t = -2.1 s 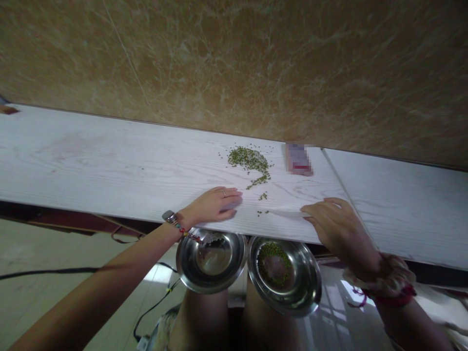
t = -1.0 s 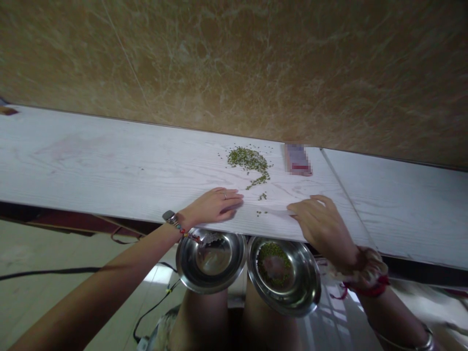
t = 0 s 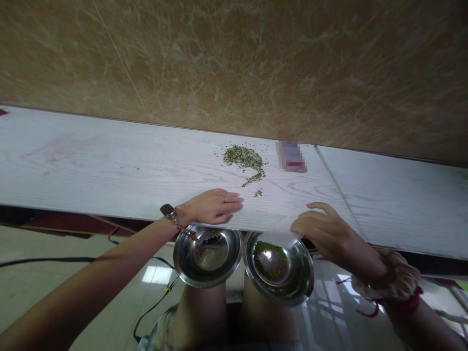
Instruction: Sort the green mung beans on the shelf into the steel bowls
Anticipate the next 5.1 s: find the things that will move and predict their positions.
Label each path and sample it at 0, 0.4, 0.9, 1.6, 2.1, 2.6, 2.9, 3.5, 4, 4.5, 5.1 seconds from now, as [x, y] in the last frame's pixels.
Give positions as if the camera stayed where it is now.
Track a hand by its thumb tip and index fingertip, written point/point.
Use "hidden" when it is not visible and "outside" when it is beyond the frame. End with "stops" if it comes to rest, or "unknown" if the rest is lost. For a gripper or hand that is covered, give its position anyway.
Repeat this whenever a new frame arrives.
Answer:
translucent white plastic card: [279, 235] [284, 202] [281, 198] [282, 192] [283, 191] [280, 191] [279, 197] [279, 200] [277, 200] [275, 201] [275, 204]
left hand: [230, 215]/[242, 210] [233, 213]/[243, 207] [232, 210]/[240, 202] stops
right hand: [300, 233]/[292, 237] [305, 200]/[296, 201] [295, 193]/[287, 193] [295, 191]/[288, 191] [296, 190]/[291, 189] [291, 189]/[285, 189] [291, 193]/[285, 194] [295, 197]/[288, 197] [295, 201]/[284, 201] [293, 201]/[285, 201] [292, 204]/[284, 204]

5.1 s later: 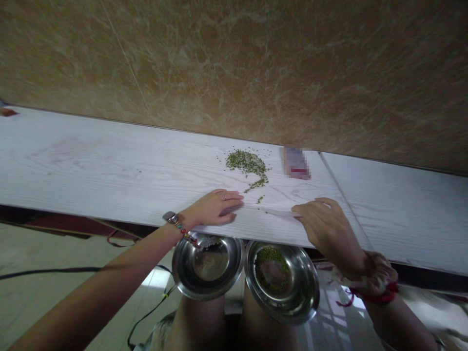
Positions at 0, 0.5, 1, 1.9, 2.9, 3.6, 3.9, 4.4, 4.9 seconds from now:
translucent white plastic card: [279, 213] [275, 212] [274, 213] [279, 234] [299, 241] [298, 243] [291, 239] [293, 241] [296, 231]
right hand: [297, 214]/[288, 214] [292, 212]/[284, 213] [289, 211]/[282, 212] [299, 239]/[292, 242] [327, 247]/[314, 252] [325, 251]/[312, 256] [318, 247]/[310, 254] [322, 248]/[310, 255] [321, 245]/[309, 239]

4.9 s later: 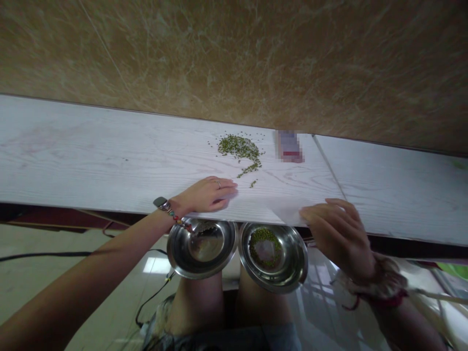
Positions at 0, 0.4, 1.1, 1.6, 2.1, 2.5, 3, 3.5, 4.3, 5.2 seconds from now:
translucent white plastic card: [285, 210] [275, 201] [277, 202] [277, 202] [277, 202] [277, 202] [277, 202] [277, 202] [276, 206] [274, 184]
left hand: [226, 201]/[235, 195] [226, 201]/[236, 196] [227, 230]/[240, 222] [227, 228]/[239, 221] [228, 226]/[239, 221] [228, 225]/[239, 221] [229, 217]/[240, 213] [225, 180]/[230, 178] stops
right hand: [308, 221]/[297, 217] [283, 222]/[277, 216] [260, 235]/[255, 236] [260, 232]/[255, 236] [261, 232]/[254, 233] [260, 232]/[256, 233] [261, 225]/[261, 227] [254, 180]/[252, 184] [283, 220]/[274, 207] [293, 191]/[276, 187]

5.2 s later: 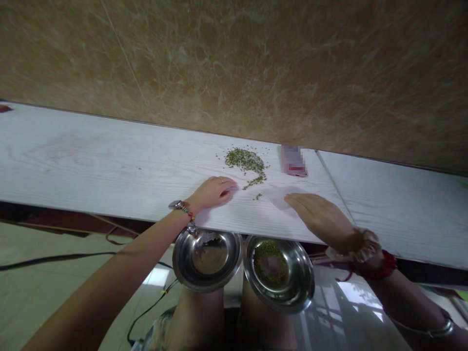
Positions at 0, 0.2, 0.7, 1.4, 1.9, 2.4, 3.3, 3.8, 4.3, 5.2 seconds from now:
translucent white plastic card: [281, 198] [275, 194] [282, 203] [279, 206] [284, 208] [286, 214] [290, 223] [290, 220] [289, 228] [293, 240]
right hand: [299, 206]/[282, 200] [295, 203]/[280, 197] [303, 214]/[284, 207] [301, 215]/[282, 208] [306, 221]/[288, 214] [310, 227]/[289, 218] [313, 237]/[298, 231] [312, 232]/[297, 226] [314, 243]/[299, 238] [327, 251]/[304, 248]

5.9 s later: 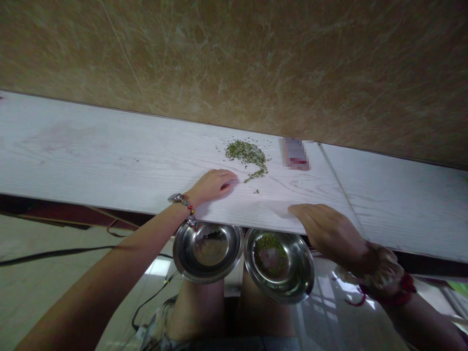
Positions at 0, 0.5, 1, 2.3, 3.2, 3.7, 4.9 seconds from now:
translucent white plastic card: [281, 209] [277, 203] [279, 204] [277, 202] [279, 200] [282, 202] [290, 237]
right hand: [299, 218]/[286, 212] [296, 212]/[283, 207] [297, 215]/[287, 207] [300, 209]/[286, 205] [302, 208]/[288, 203] [304, 213]/[286, 206] [317, 246]/[295, 243]

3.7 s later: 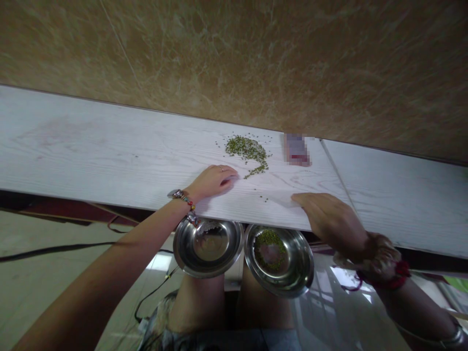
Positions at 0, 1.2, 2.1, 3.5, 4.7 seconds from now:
translucent white plastic card: [283, 198] [291, 233] [275, 192] [270, 198] [299, 211]
right hand: [304, 209]/[287, 202] [318, 242]/[296, 239] [298, 198]/[284, 194] [286, 206]/[276, 202] [325, 219]/[302, 214]

